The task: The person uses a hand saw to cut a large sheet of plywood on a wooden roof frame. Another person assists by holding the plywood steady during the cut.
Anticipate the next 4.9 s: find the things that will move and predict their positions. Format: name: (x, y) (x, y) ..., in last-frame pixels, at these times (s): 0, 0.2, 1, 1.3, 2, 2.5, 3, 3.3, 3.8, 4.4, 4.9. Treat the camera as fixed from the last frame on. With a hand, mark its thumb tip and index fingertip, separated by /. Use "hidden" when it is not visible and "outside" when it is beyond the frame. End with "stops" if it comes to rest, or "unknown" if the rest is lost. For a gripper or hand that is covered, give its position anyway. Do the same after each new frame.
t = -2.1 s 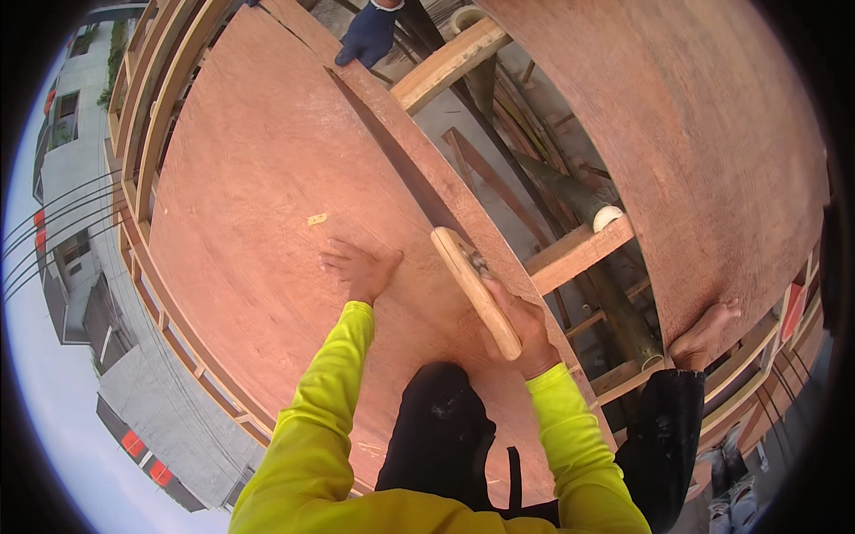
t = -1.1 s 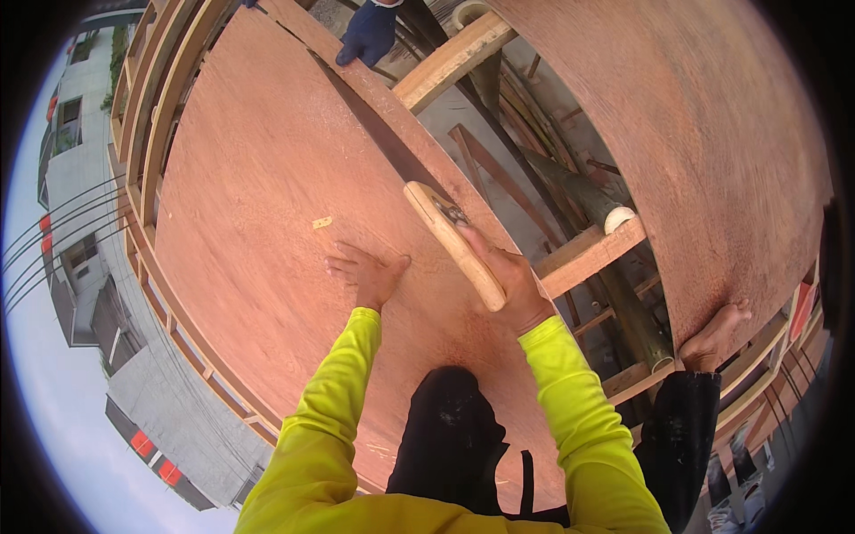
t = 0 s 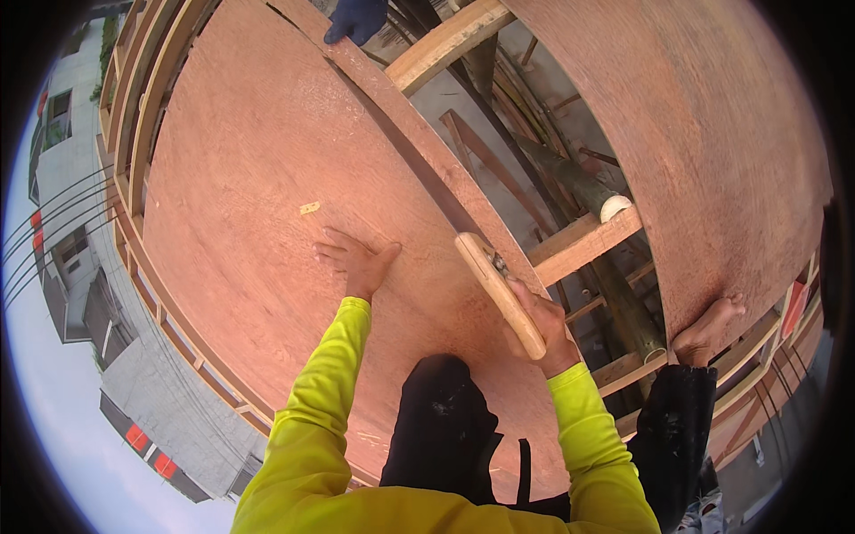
hand saw with wooden handle: (464, 235) (453, 234) (504, 309) (495, 340) (476, 326) (472, 330) (468, 353) (457, 352) (498, 381) (509, 362) (524, 376)
right hand: (508, 318)/(510, 281) (497, 319)/(498, 279) (528, 380)/(534, 346) (530, 442)/(538, 406) (508, 473)/(529, 410) (495, 502)/(512, 433) (480, 528)/(497, 462) (478, 523)/(493, 462) (522, 515)/(533, 467) (539, 462)/(548, 423) (549, 470)/(567, 430)

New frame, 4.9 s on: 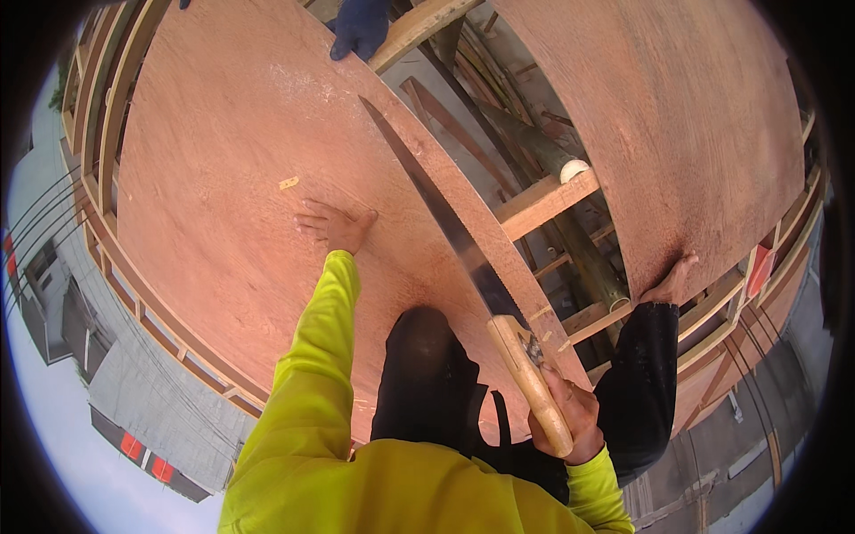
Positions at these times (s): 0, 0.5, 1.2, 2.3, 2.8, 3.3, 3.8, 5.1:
hand saw with wooden handle: (498, 314) (474, 299) (430, 310) (402, 214) (384, 220) (397, 215) (281, 166) (400, 255)
right hand: (531, 399)/(541, 359) (510, 416)/(522, 359) (446, 465)/(465, 393) (434, 414)/(444, 298) (425, 412)/(438, 287) (436, 383)/(446, 289) (336, 352)/(315, 166) (447, 367)/(473, 280)

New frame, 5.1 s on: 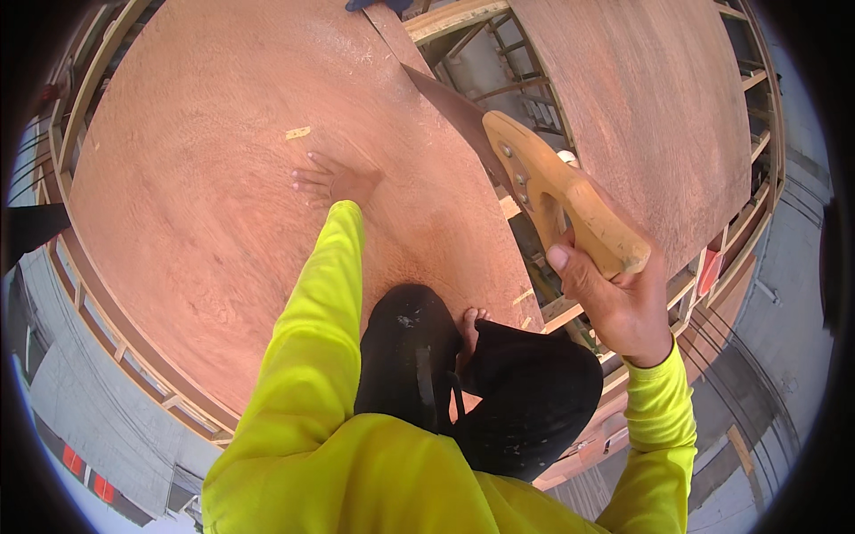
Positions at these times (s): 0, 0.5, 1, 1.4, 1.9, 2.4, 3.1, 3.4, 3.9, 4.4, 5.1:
hand saw with wooden handle: (505, 147) (532, 199) (549, 198) (449, 152) (515, 69) (453, 27) (443, 67) (435, 60) (468, 91) (498, 119) (478, 117)
left hand: (378, 169)/(307, 155) (387, 232)/(320, 220) (403, 234)/(340, 212) (398, 242)/(334, 225) (331, 331)/(307, 309) (401, 444)/(382, 431) (523, 429)/(472, 390) (576, 430)/(530, 397) (497, 477)/(457, 450) (492, 492)/(457, 468) (452, 512)/(420, 493)
right hand: (549, 253)/(563, 175) (573, 240)/(569, 137) (611, 217)/(589, 151) (519, 119)/(509, 111) (564, 43)/(565, 45) (472, 21)/(444, 10) (453, 73)/(452, 82) (451, 73)/(453, 79) (525, 130)/(512, 128) (581, 192)/(553, 152) (537, 176)/(515, 125)

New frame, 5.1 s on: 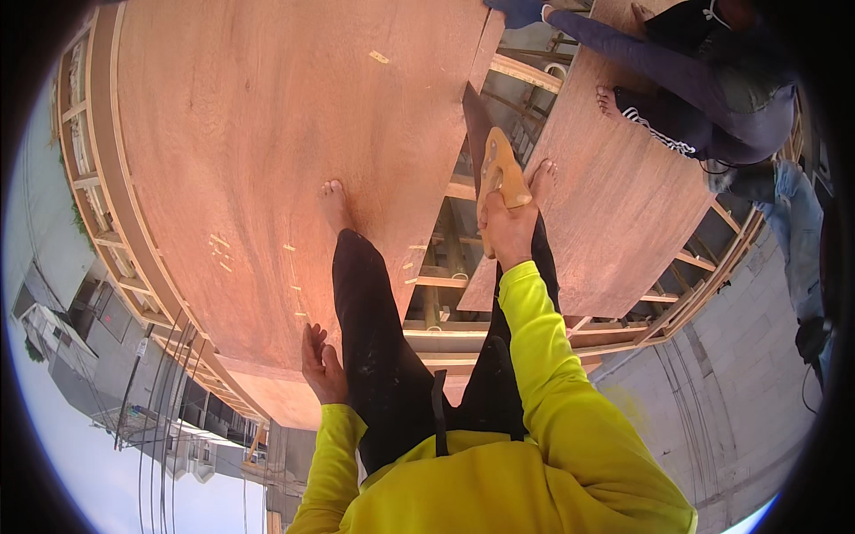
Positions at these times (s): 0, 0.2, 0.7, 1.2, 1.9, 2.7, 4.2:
hand saw with wooden handle: (489, 151) (488, 154) (485, 138) (485, 160) (484, 140) (484, 144) (476, 218)
left hand: (324, 347)/(308, 323) (322, 355)/(307, 332) (310, 352)/(295, 330) (308, 361)/(291, 340) (309, 349)/(292, 325) (308, 339)/(288, 314) (308, 339)/(286, 312)
right hand: (490, 192)/(499, 165) (492, 197)/(495, 173) (481, 169)/(490, 144) (488, 204)/(497, 179) (483, 170)/(491, 144) (480, 189)/(488, 166) (479, 254)/(487, 224)

